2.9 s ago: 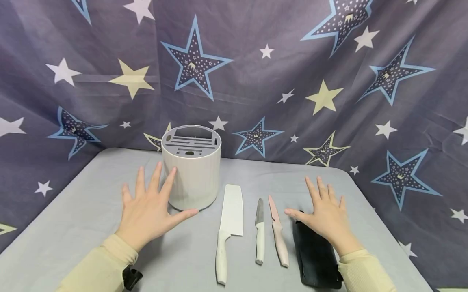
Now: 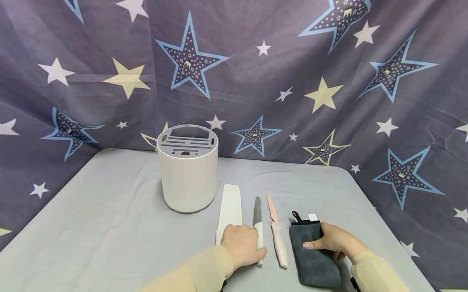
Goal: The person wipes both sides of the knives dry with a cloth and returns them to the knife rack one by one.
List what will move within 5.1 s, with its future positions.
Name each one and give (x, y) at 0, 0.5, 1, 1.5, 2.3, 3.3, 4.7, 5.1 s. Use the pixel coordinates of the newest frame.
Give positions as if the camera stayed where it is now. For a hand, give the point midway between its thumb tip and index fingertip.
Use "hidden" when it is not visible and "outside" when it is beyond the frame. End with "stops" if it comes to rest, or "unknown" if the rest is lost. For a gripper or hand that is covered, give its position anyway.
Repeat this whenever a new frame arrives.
small white-handled steel knife: (259, 226) (258, 229) (262, 229) (248, 219) (232, 215) (231, 221) (227, 228) (232, 225)
dark gray folded cloth: (314, 253) (313, 254) (313, 254) (311, 253) (288, 206) (249, 207) (242, 206) (246, 202)
small pink knife: (276, 230) (276, 230) (280, 231) (273, 250) stops
left hand: (251, 248) (249, 252) (248, 239) (236, 229) (223, 225) (221, 233) (231, 228) (226, 235)
right hand: (303, 238) (302, 240) (301, 240) (302, 235) (278, 186) (244, 201) (246, 202) (249, 200)

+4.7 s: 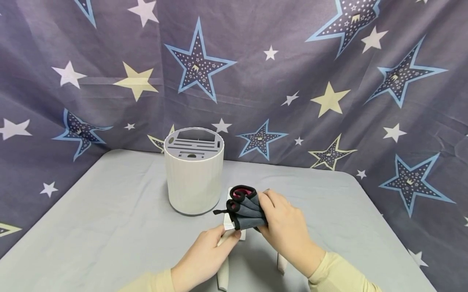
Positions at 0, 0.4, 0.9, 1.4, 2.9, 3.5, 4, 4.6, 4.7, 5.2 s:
small white-handled steel knife: (232, 231) (237, 228) (240, 225) stops
dark gray folded cloth: (248, 209) (252, 205) (258, 200) (263, 198) (286, 190) (288, 199) (284, 200) stops
right hand: (251, 206) (255, 203) (262, 200) (267, 198) (281, 187) (282, 182) (276, 182) stops

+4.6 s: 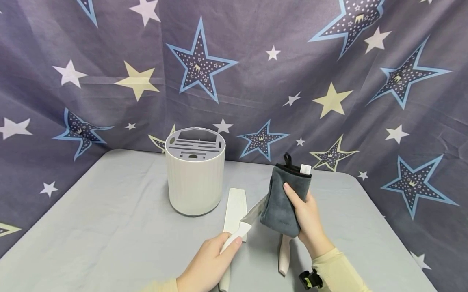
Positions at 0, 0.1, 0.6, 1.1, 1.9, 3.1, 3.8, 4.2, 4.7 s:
dark gray folded cloth: (285, 200) (285, 200) (284, 200) (285, 198) (289, 191) (275, 196) (267, 200) stops
right hand: (280, 182) (280, 181) (280, 181) (283, 179) (291, 173) (277, 177) (270, 180) stops

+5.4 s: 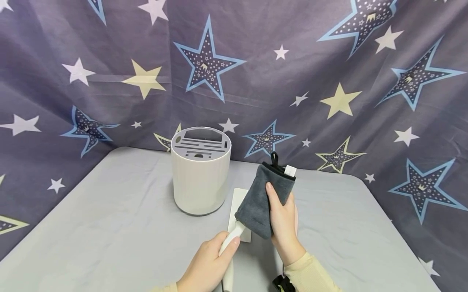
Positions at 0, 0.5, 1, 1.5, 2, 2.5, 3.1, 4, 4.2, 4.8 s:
dark gray folded cloth: (264, 200) (266, 199) (275, 194) (283, 192) (290, 189) (296, 189) (275, 200) (261, 200) (261, 199) (265, 200)
right hand: (266, 181) (269, 180) (277, 176) (285, 175) (295, 173) (300, 174) (278, 185) (268, 182) (269, 180) (273, 182)

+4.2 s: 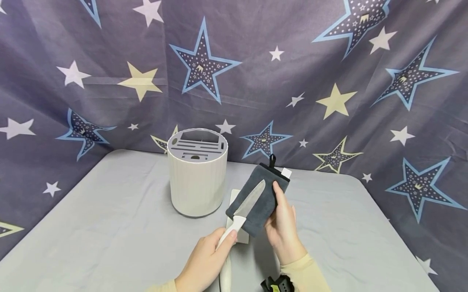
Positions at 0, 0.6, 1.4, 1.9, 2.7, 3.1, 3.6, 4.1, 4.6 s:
dark gray folded cloth: (258, 200) (262, 201) (265, 201) (269, 200) (272, 199) (267, 202) (269, 202) (278, 198) (290, 195)
left hand: (231, 235) (232, 237) (231, 238) (230, 240) (229, 240) (230, 240) (231, 240) (230, 242) (230, 245)
right hand: (266, 181) (269, 183) (273, 182) (277, 182) (280, 182) (276, 185) (278, 184) (287, 181) (298, 180)

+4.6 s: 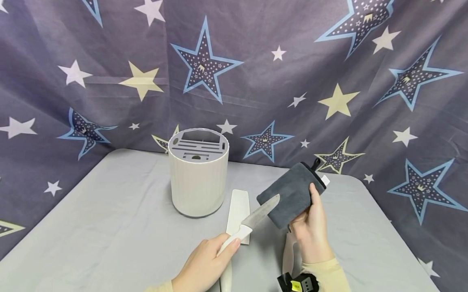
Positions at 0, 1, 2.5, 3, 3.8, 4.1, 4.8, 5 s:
small white-handled steel knife: (243, 231) (241, 235) (243, 230) (244, 228) (249, 232) (249, 228) (240, 217) (238, 213)
dark gray folded cloth: (291, 195) (291, 198) (269, 207) (269, 204) (271, 206) (273, 206) (266, 211) (261, 214)
left hand: (231, 246) (228, 249) (234, 239) (234, 236) (239, 242) (240, 243) (234, 227) (234, 224)
right hand: (300, 180) (298, 183) (277, 188) (276, 189) (274, 189) (276, 190) (269, 194) (261, 197)

